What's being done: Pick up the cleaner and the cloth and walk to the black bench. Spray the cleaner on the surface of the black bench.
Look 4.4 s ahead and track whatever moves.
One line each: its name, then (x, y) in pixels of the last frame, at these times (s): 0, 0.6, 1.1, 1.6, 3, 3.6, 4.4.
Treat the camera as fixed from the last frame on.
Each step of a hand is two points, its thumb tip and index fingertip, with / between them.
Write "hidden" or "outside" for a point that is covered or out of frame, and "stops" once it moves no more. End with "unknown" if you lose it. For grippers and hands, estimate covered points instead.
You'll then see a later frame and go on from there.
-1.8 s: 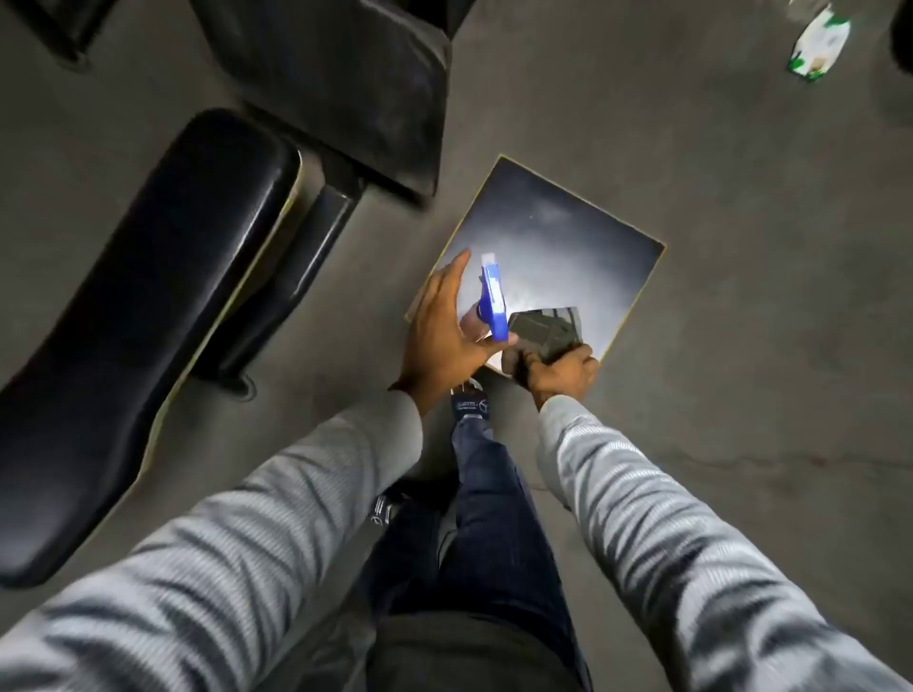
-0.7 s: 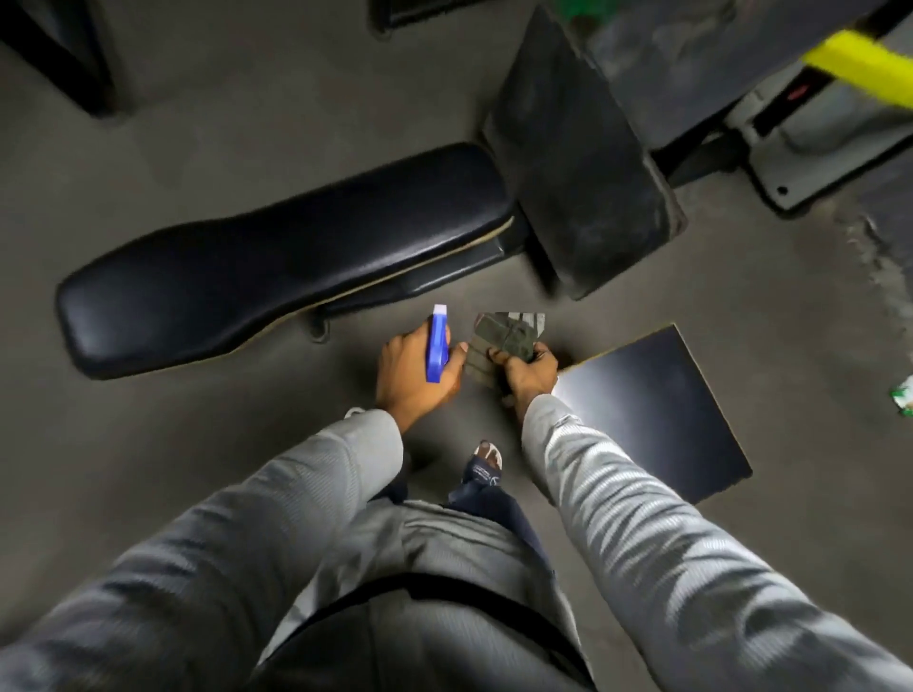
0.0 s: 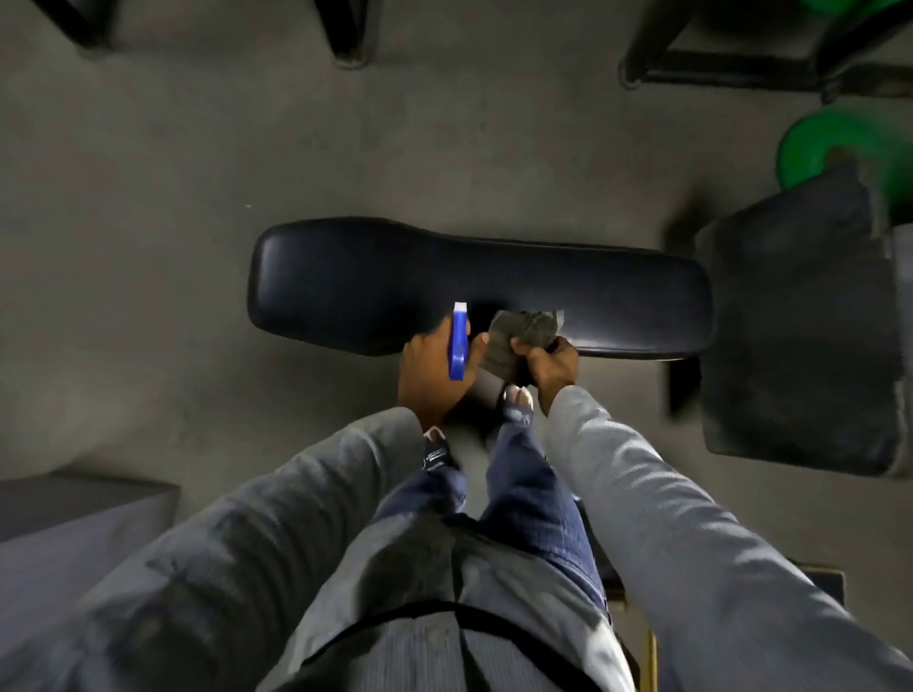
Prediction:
spray bottle with blue trigger and orange liquid: (459, 347) (463, 301) (440, 281) (386, 274) (360, 291) (375, 293) (380, 278)
folded olive-green checked cloth: (521, 338) (498, 305) (504, 294) stops
left hand: (486, 337)/(465, 341) (482, 284)/(470, 297) (460, 253)/(441, 260) (379, 270)/(329, 251) (346, 290)/(314, 301) (347, 287)/(314, 299) (363, 294)/(314, 298)
right hand: (509, 347)/(522, 343) (505, 304)/(512, 297) (450, 320)/(437, 265) (357, 277)/(367, 248) (318, 279)/(329, 279) (330, 283)/(339, 282) (348, 250)/(360, 257)

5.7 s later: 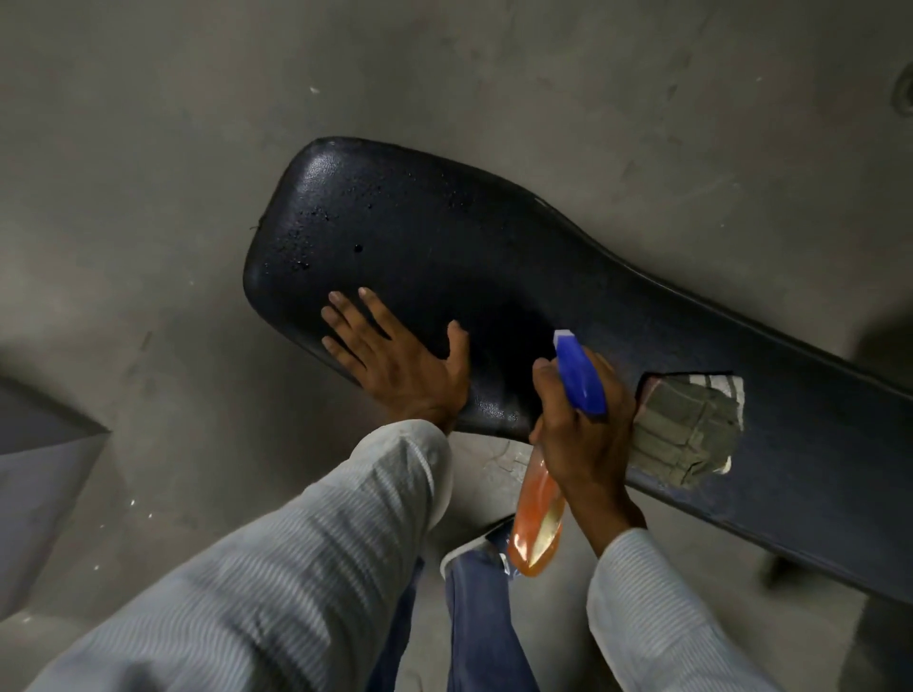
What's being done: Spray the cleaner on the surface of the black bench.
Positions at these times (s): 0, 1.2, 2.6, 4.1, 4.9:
spray bottle with blue trigger and orange liquid: (556, 449) (458, 511) (479, 499) (523, 520) (568, 572)
left hand: (450, 322)/(359, 293) (375, 337)/(330, 284) (400, 348)/(349, 296) (486, 364)/(449, 295) (557, 406)/(539, 336)
right hand: (544, 359)/(546, 382) (430, 428)/(436, 446) (459, 410)/(460, 428) (525, 442)/(524, 455) (585, 498)/(586, 519)

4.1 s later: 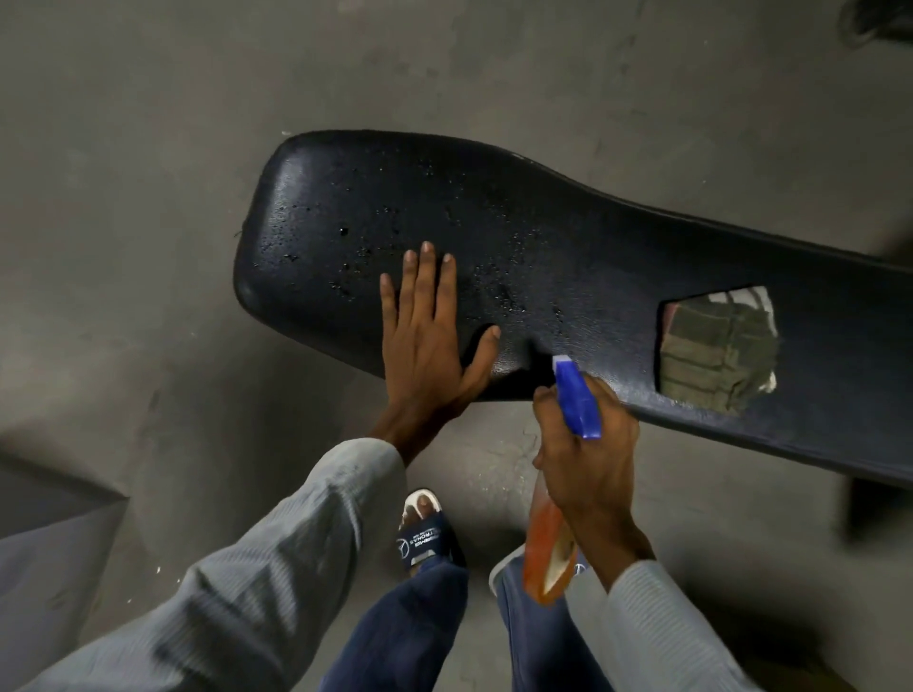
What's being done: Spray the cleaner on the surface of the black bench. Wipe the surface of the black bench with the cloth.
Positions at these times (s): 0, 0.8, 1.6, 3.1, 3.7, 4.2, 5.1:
spray bottle with blue trigger and orange liquid: (561, 478) (619, 522) outside outside stops
folded olive-green checked cloth: (718, 350) (718, 350) (740, 341) (743, 352) (731, 334) (579, 322) (573, 318)
left hand: (490, 321)/(440, 258) (573, 350)/(539, 283) (799, 484)/(823, 385) (891, 414)/outside (661, 375)/(660, 352) (491, 324)/(470, 288) (460, 270)/(432, 234)
right hand: (545, 386)/(548, 404) (622, 433)/(628, 456) outside outside (727, 376)/(737, 351) (537, 355)/(546, 304) (554, 332)/(594, 290)

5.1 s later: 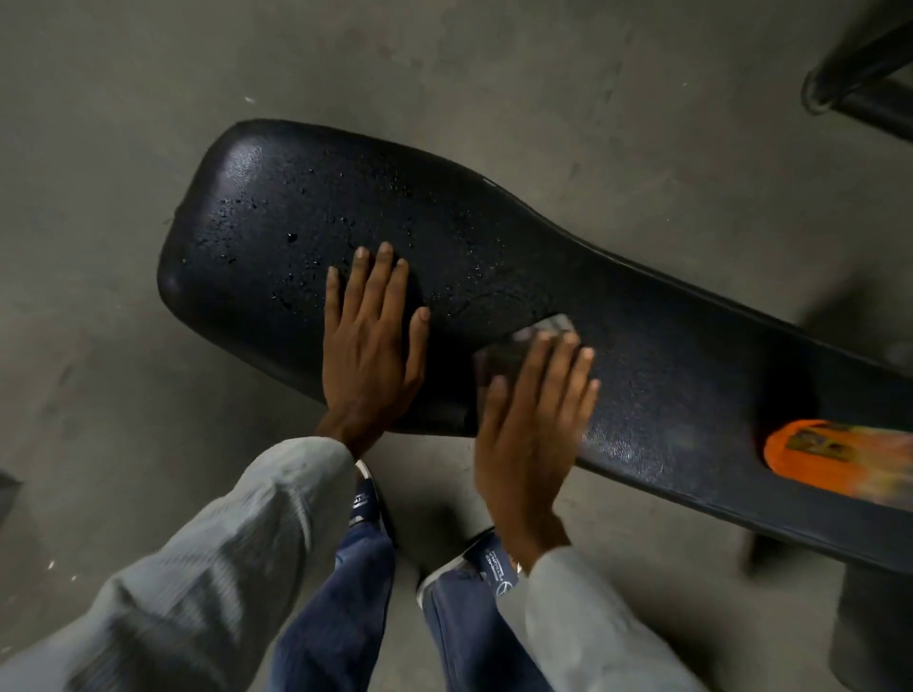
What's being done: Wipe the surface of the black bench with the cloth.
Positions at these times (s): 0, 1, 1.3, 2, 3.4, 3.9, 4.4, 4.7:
folded olive-green checked cloth: (528, 364) (554, 330) (473, 274) (443, 325) (295, 314) (249, 269) (291, 224) (245, 169)
left hand: (417, 302)/(393, 257) (415, 304)/(395, 256) (416, 306)/(397, 260) (496, 368)/(485, 308) (338, 332)/(291, 284) (294, 279)/(240, 237) (336, 240)/(299, 185) (281, 173)/(236, 128)
right hand: (507, 377)/(552, 338) (545, 337)/(567, 299) (464, 285)/(471, 241) (526, 291)/(529, 247) (418, 318)/(432, 261) (416, 317)/(432, 260) (417, 319)/(433, 260) (421, 323)/(435, 262)

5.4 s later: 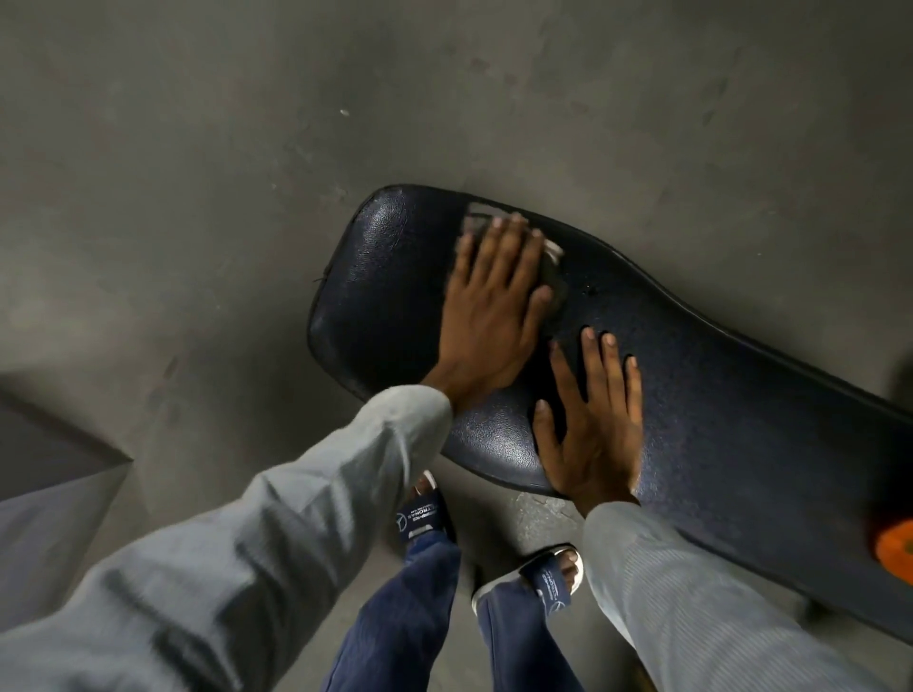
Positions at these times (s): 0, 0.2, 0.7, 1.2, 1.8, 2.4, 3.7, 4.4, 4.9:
folded olive-green checked cloth: (511, 260) (537, 291) (556, 249) (634, 284) (641, 335) (643, 365) (661, 444) (679, 418) (689, 437)
left hand: (540, 285)/(530, 228) (527, 304)/(521, 241) (460, 283)/(445, 229) (457, 283)/(446, 229) (459, 284)/(446, 230) (471, 287)/(446, 231) (595, 371)/(598, 311) (634, 383)/(625, 340) (843, 518)/(831, 498)
right hand: (547, 396)/(565, 339) (548, 395)/(570, 344) (519, 258)/(541, 209) (597, 280)/(628, 249) (609, 340)/(638, 303) (617, 364)/(657, 324) (637, 437)/(675, 397) (698, 415)/(726, 377) (909, 554)/(893, 534)

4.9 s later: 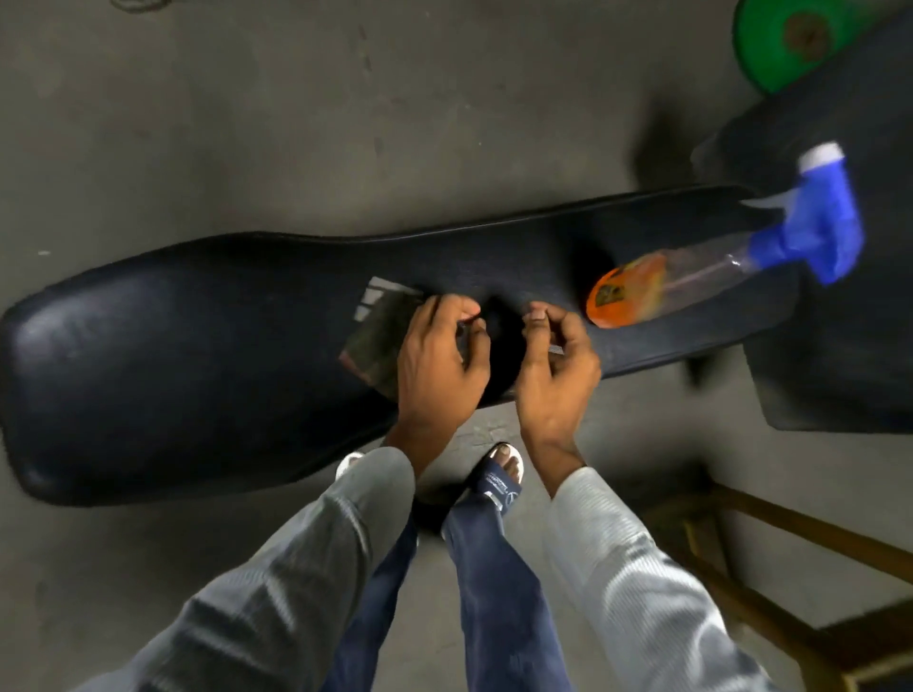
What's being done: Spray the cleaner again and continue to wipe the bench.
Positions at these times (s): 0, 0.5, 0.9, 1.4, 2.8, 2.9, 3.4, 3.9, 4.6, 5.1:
spray bottle with blue trigger and orange liquid: (720, 264) (642, 260) (593, 303) (520, 418) (547, 466) (546, 454) (574, 427) (567, 461) (589, 434) (621, 430)
left hand: (477, 326)/(476, 316) (647, 320)/(628, 267) (634, 380)/(623, 334) (440, 350)/(425, 328) (446, 348)/(443, 324) (456, 352)/(455, 327) (457, 345)/(451, 322) (545, 376)/(539, 345) (573, 366)/(572, 307) (608, 349)/(600, 297)
right hand: (541, 317)/(532, 309) (691, 263)/(754, 271) (646, 232)/(659, 272) (520, 323)/(527, 357) (558, 369)/(562, 404) (559, 358)/(565, 397) (614, 336)/(619, 381) (623, 375)/(613, 409) (657, 341)/(659, 385) (707, 341)/(711, 382)

